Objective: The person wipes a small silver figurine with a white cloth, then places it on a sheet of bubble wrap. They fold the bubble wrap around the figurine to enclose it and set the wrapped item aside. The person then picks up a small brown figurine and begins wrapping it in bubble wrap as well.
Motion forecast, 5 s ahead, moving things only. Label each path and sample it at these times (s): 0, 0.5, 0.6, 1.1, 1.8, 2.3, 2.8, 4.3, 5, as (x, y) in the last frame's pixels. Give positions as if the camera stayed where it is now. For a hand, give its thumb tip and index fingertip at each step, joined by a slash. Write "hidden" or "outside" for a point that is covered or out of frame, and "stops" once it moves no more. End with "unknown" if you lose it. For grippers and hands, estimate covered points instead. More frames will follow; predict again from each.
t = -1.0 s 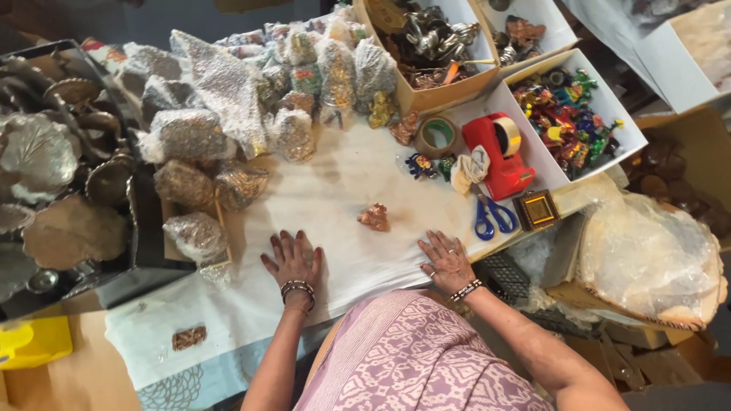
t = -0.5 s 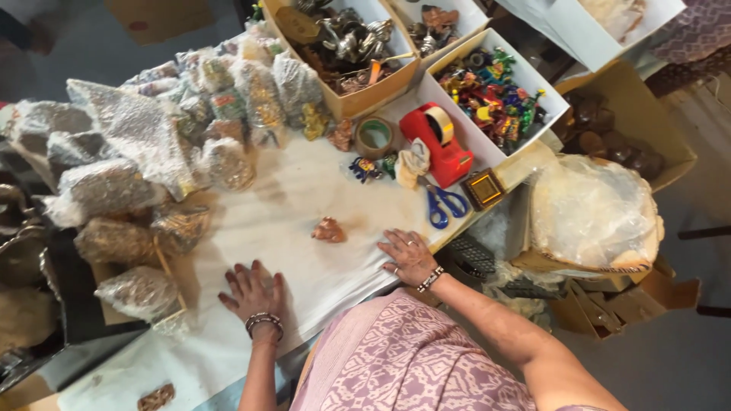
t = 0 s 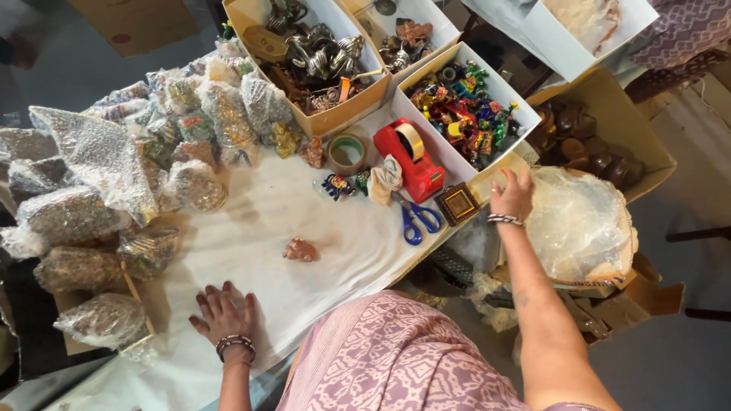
clear bubble wrap sheet: hidden (522, 163) (497, 164) (349, 239) (336, 241) (333, 270) (358, 256) (352, 263) (298, 279)
left hand: (250, 297)/(226, 283) (245, 291)/(223, 283) (244, 278)/(223, 268) (350, 257)/(344, 246) (233, 260)/(242, 264) (275, 275)/(286, 241) (369, 296)/(335, 238) (331, 260)/(328, 263) (235, 298)/(205, 283)
right hand: (493, 182)/(504, 169) (566, 149)/(561, 145) (556, 138)/(543, 138) (368, 231)/(341, 208) (400, 177)/(394, 185) (364, 203)/(361, 213) (356, 212)/(361, 226) (358, 236)/(358, 235) (321, 233)/(321, 238)

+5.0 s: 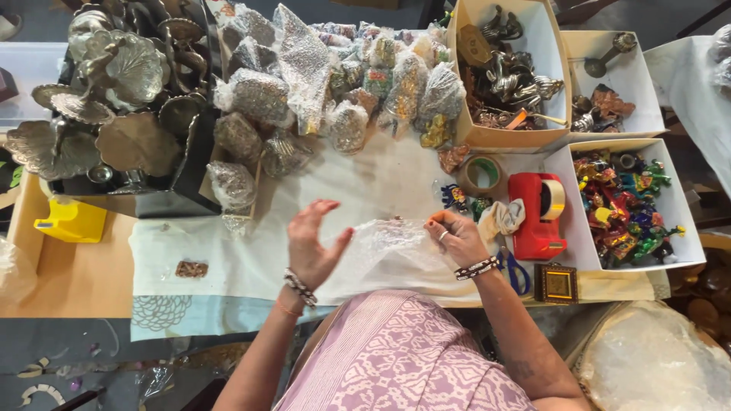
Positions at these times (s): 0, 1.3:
clear bubble wrap sheet: (388, 249) (330, 228)
left hand: (349, 229)/(337, 204) (327, 225)/(329, 224)
right hand: (431, 224)/(427, 229) (475, 226)/(480, 227)

